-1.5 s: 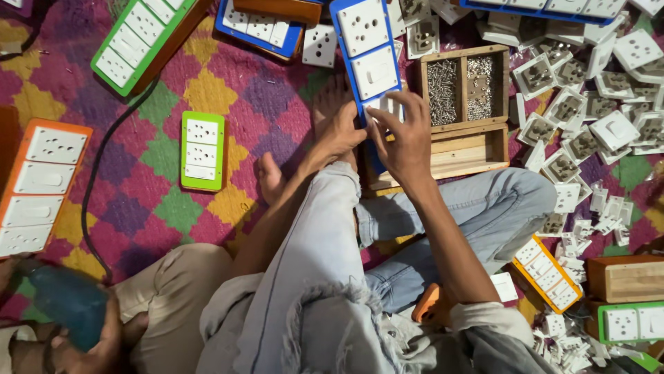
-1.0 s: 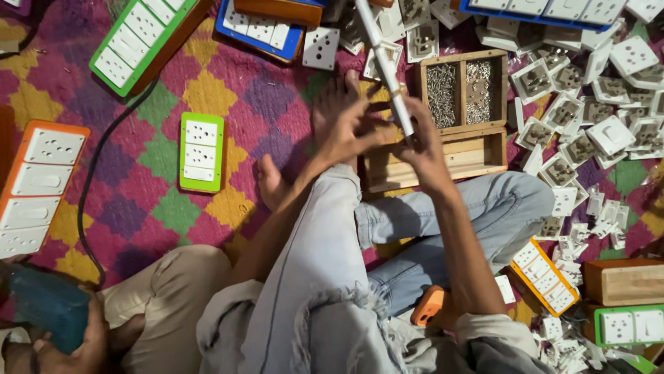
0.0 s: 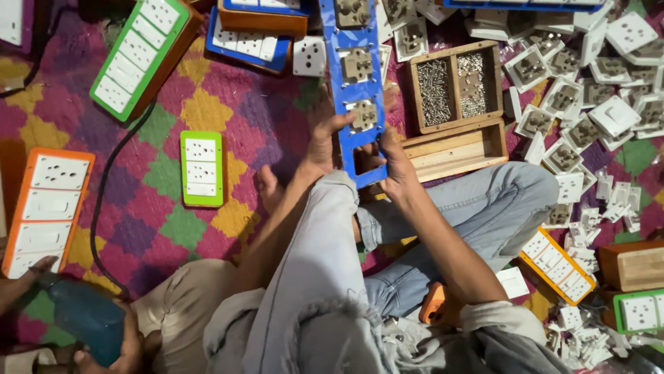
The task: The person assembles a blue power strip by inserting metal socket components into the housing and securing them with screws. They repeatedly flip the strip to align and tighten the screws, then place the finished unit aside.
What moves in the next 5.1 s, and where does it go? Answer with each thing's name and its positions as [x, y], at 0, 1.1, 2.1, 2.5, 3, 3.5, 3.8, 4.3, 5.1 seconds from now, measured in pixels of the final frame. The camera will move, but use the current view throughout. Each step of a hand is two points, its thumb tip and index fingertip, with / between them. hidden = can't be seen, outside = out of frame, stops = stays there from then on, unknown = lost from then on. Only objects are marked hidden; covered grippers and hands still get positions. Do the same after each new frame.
blue power strip faceplate with white switches and socket: [358, 81] [344, 93] [359, 91] [357, 88] stops
left hand: [355, 109]/[369, 83] [347, 125]/[354, 102] [356, 118]/[362, 109] [354, 113]/[361, 107] [353, 111]/[361, 105] [356, 110]/[364, 104] [354, 113]/[362, 106] [352, 112]/[360, 106] [351, 110]/[369, 103]
right hand: [393, 124]/[374, 118] [448, 95]/[452, 94] [374, 109]/[373, 99] [373, 106]/[373, 96] [375, 107]/[374, 97] [376, 100]/[381, 97] [376, 101]/[377, 95] [371, 103]/[371, 95] [405, 94]/[405, 88]

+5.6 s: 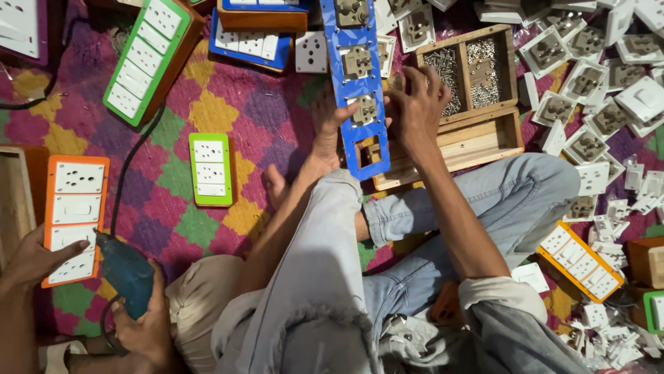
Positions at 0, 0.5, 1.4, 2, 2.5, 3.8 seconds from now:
left hand: [352, 106]/[367, 85] [354, 105]/[375, 94] [357, 107]/[365, 97] [357, 106]/[366, 96] [356, 105]/[350, 88] [353, 107]/[363, 94]
right hand: [391, 101]/[386, 93] [389, 92]/[396, 87] [380, 96]/[380, 87] [383, 103]/[382, 93] [380, 90]/[384, 88] [373, 93]/[375, 84]

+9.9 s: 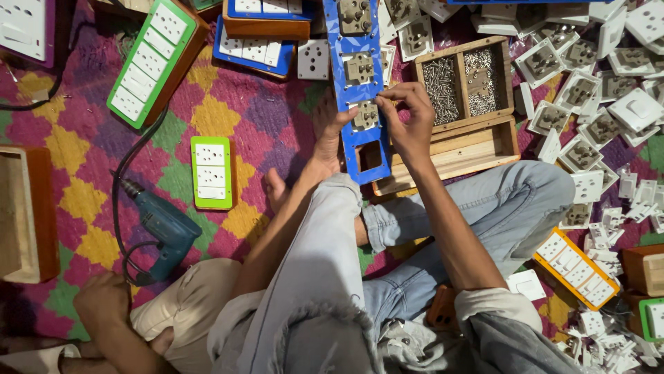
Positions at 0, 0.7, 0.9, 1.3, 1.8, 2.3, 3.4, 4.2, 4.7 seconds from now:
right hand: [378, 98]/[382, 94] [381, 99]/[381, 92] [378, 99]/[383, 94] [378, 101]/[377, 88] [380, 109]/[380, 94] [380, 109]/[381, 103] [380, 111]/[377, 98] [380, 110]/[378, 100] [377, 106]/[379, 98]

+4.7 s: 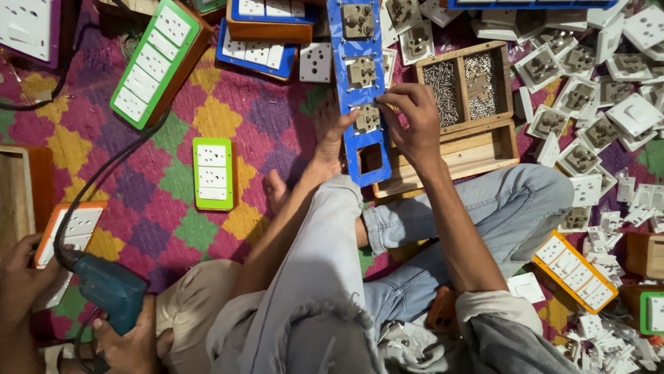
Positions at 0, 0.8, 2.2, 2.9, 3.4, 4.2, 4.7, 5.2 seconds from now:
blue power strip faceplate with white switches and socket: [362, 85] [361, 85] [362, 79] [379, 69] [375, 100] [378, 101] [376, 104] [381, 105]
left hand: [355, 115]/[362, 103] [356, 115]/[366, 111] [358, 113]/[370, 107] [400, 125]/[381, 76] [386, 124]/[384, 104] [390, 128]/[387, 107] [388, 132]/[387, 113] [393, 133]/[390, 114]
right hand: [381, 107]/[383, 98] [374, 95]/[384, 93] [378, 97]/[380, 80] [367, 160]/[388, 109] [430, 117]/[418, 121] [456, 92]/[461, 93] [436, 136]/[436, 130] [421, 137]/[424, 133]

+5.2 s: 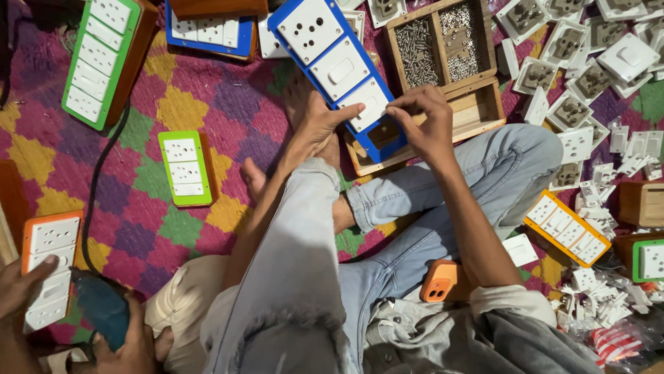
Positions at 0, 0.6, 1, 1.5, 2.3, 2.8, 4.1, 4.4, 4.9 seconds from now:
blue power strip faceplate with white switches and socket: [345, 79] [339, 75] [354, 77] [387, 119] [361, 74] [367, 80] stops
left hand: [361, 109]/[357, 88] [356, 109]/[353, 84] [352, 135]/[330, 126] [386, 165]/[433, 92] [336, 43]/[390, 48] [345, 48]/[400, 54] [351, 54]/[395, 56] [352, 54]/[400, 59] [350, 59]/[390, 67]
right hand: [390, 110]/[393, 105] [390, 108]/[397, 103] [433, 75]/[429, 98] [486, 51]/[470, 97] [464, 62]/[468, 58] [470, 50]/[477, 48] [463, 55]/[465, 43] [436, 64]/[438, 55] [402, 51]/[402, 38]

